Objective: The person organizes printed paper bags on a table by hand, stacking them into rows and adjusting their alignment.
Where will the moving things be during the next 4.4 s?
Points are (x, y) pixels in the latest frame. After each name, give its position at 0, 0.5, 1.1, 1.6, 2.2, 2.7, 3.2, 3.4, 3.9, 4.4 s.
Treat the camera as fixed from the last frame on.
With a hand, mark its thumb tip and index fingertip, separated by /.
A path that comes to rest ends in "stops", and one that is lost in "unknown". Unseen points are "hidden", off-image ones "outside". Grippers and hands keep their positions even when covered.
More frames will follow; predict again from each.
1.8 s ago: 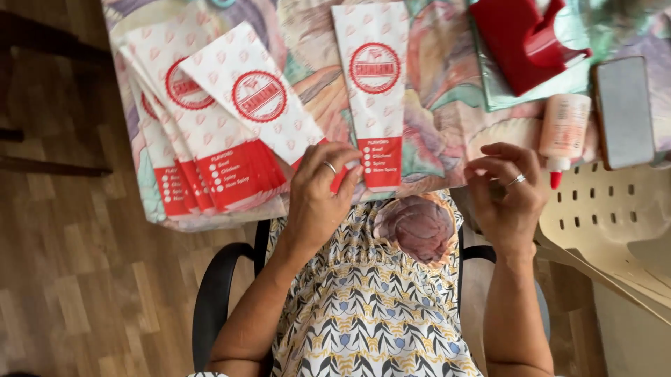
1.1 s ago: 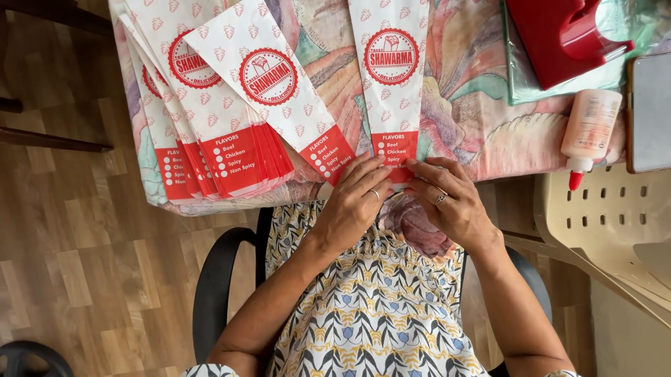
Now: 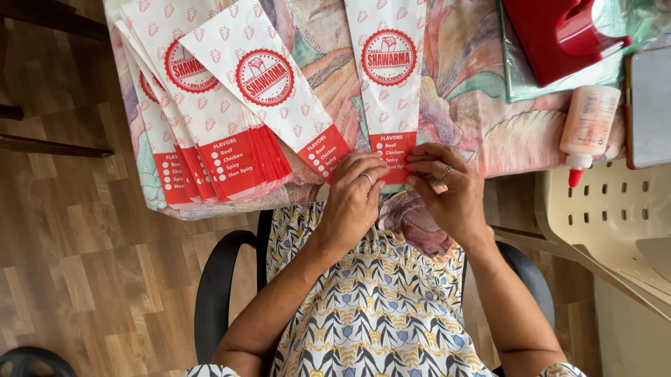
red and white shawarma paper bag: (390, 85) (419, 79) (461, 76) (459, 76) (459, 76) (459, 76) (453, 81) (448, 82) stops
red and white shawarma paper bag: (278, 93) (278, 94) (393, 80) (393, 83) stops
left hand: (383, 179)/(387, 173) (340, 175)/(352, 141) (388, 172)/(412, 152) (393, 192)/(391, 181) (388, 178)/(389, 171) (389, 181)/(402, 162) (440, 169)/(450, 141) stops
right hand: (404, 173)/(408, 167) (420, 173)/(413, 153) (467, 169)/(450, 148) (401, 185)/(405, 179) (406, 172)/(414, 175) (485, 94)/(485, 63) (482, 39)/(476, 19) (494, 22)/(477, 8) (490, 28)/(485, 34) (479, 24)/(476, 24)

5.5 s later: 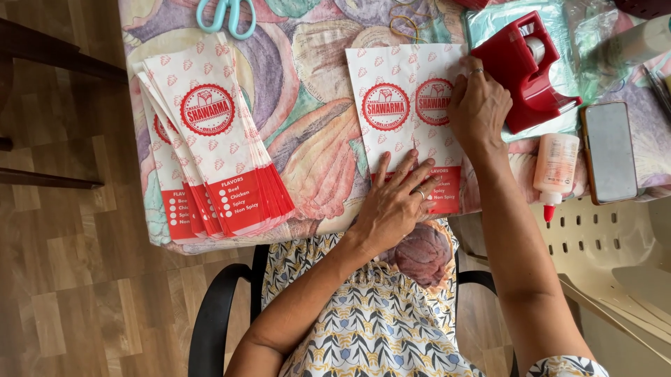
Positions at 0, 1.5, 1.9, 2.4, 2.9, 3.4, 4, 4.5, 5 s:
red and white shawarma paper bag: (437, 126) (436, 205) (433, 212) (437, 224) (439, 202) (452, 102) (459, 116) (424, 134) (424, 134)
red and white shawarma paper bag: (388, 130) (378, 123) (378, 123) (378, 123) (378, 123) (380, 124) (408, 117) (400, 131) (400, 131)
red and white shawarma paper bag: (215, 135) (215, 135) (215, 135) (215, 135) (215, 135) (215, 135) (215, 135) (215, 135) (332, 128)
stack of shawarma paper bags: (201, 150) (201, 150) (201, 150) (201, 150) (201, 150) (201, 150) (201, 150) (201, 150) (229, 149)
left hand: (430, 204)/(437, 178) (421, 142)/(424, 137) (422, 138)/(414, 154) (420, 155)/(416, 157) (346, 83)/(352, 92) (399, 178)/(400, 151) (423, 172)/(423, 149) (288, 161)/(290, 132) (340, 188)/(343, 147)
right hand: (467, 76)/(465, 63) (427, 188)/(436, 161) (425, 198)/(432, 176) (427, 209)/(435, 186) (470, 206)/(472, 199) (473, 130)/(491, 107) (451, 195)/(452, 167) (458, 192)/(463, 170) (376, 202)/(369, 179)

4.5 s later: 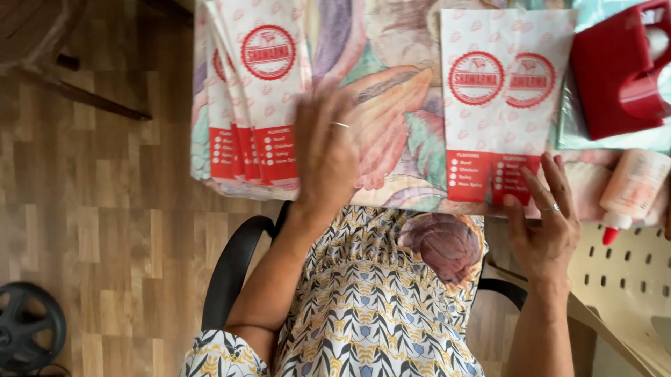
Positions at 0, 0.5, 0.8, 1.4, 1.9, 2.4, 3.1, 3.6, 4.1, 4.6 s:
red and white shawarma paper bag: (273, 84) (388, 101) (436, 105) (463, 117) (438, 107) (424, 107) (422, 109) (429, 107) (439, 110) (438, 111)
red and white shawarma paper bag: hidden (345, 97) (343, 103) (306, 90) (297, 92) stops
stack of shawarma paper bags: (254, 96) (280, 103) (283, 101) (264, 97) stops
left hand: (340, 124)/(351, 92) (384, 164)/(399, 122) (365, 151)/(375, 108) (340, 152)/(338, 108) (388, 203)/(396, 193) (407, 208)/(412, 195) (405, 193)/(413, 188) (407, 196)/(421, 178) (417, 195)/(435, 179) (246, 100)/(203, 88)
right hand: (512, 193)/(525, 171) (420, 186)/(419, 160) (408, 193)/(413, 162) (402, 188)/(398, 164) (415, 192)/(414, 182) (414, 202)/(419, 193) (424, 193)/(424, 195) (471, 191)/(472, 177) (459, 194)/(468, 179) (315, 131)/(335, 93)

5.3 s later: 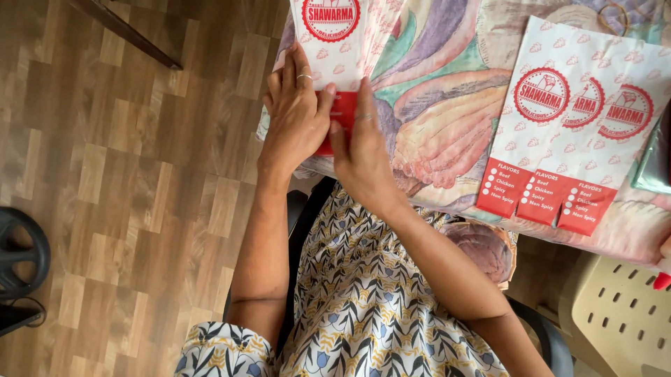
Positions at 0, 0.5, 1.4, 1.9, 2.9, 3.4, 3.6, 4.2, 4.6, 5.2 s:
red and white shawarma paper bag: (529, 125) (529, 125) (529, 125) (549, 126) (529, 116) (534, 118) stops
red and white shawarma paper bag: (332, 50) (391, 45) (497, 93) (489, 104) (479, 106) (483, 107) (482, 108) (479, 109) (487, 73) (491, 105)
stack of shawarma paper bags: (330, 58) (334, 46) (347, 59) stops
left hand: (330, 87)/(296, 47) (364, 89)/(352, 53) (407, 115)/(415, 95) (472, 172)/(473, 143) (454, 189)/(460, 178) (454, 204)/(461, 189) (452, 205)/(455, 191) (463, 143)/(446, 127) (476, 103)/(493, 100) (473, 160)/(483, 144)
right hand: (333, 127)/(365, 84) (402, 110)/(420, 83) (495, 158)/(521, 135) (508, 180)/(524, 163) (492, 201)/(502, 183) (482, 204)/(492, 187) (483, 199)/(500, 179) (481, 201)/(499, 182) (487, 203)/(502, 178) (480, 203)/(501, 177)

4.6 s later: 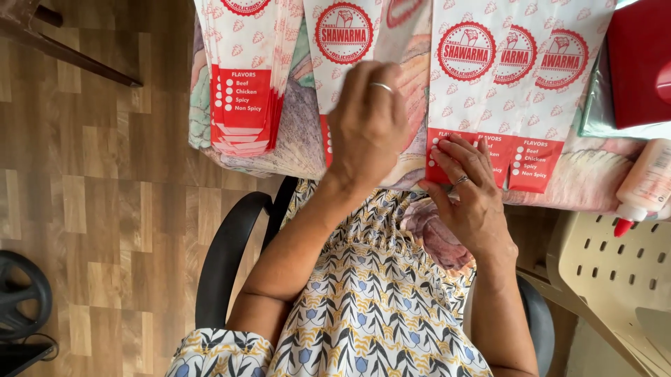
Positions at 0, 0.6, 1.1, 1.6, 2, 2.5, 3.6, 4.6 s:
red and white shawarma paper bag: (394, 44) (420, 76) stops
red and white shawarma paper bag: (341, 66) (341, 66) (341, 66) (341, 66) (341, 66) (343, 70) (352, 68) (360, 71)
left hand: (385, 79)/(397, 73) (409, 137)/(417, 118) (401, 164)/(403, 154) (393, 184)/(391, 177) (396, 171)/(396, 167) (352, 157)/(360, 130) (352, 177)/(349, 164) (357, 166)/(349, 154)
right hand: (423, 181)/(433, 153) (418, 182)/(433, 152) (416, 183)/(429, 159) (404, 181)/(408, 174) (406, 171)/(411, 169) (416, 175)/(408, 164) (353, 173)/(355, 160) (365, 162)/(363, 162)

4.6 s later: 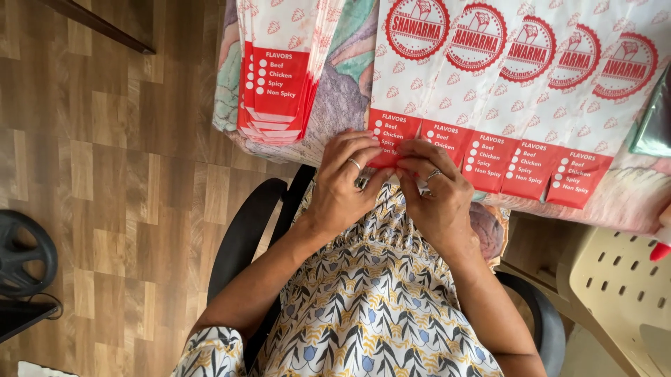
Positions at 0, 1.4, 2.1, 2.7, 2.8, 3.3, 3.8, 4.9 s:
red and white shawarma paper bag: hidden (358, 33) (362, 52) (353, 61) (353, 62) (352, 62) (354, 61) (368, 57)
left hand: (389, 167)/(382, 154) (387, 152)/(355, 123) (328, 156)/(344, 134) (328, 161)/(330, 152) (328, 159)/(329, 151) (333, 151)/(330, 150) (324, 157)/(331, 145) (332, 150)/(352, 123)
right hand: (399, 165)/(399, 165) (380, 168)/(374, 151) (369, 162)/(356, 146) (342, 165)/(346, 160) (342, 164)/(345, 160) (348, 157)/(352, 158) (356, 158)/(351, 154) (630, 217)/(652, 208)

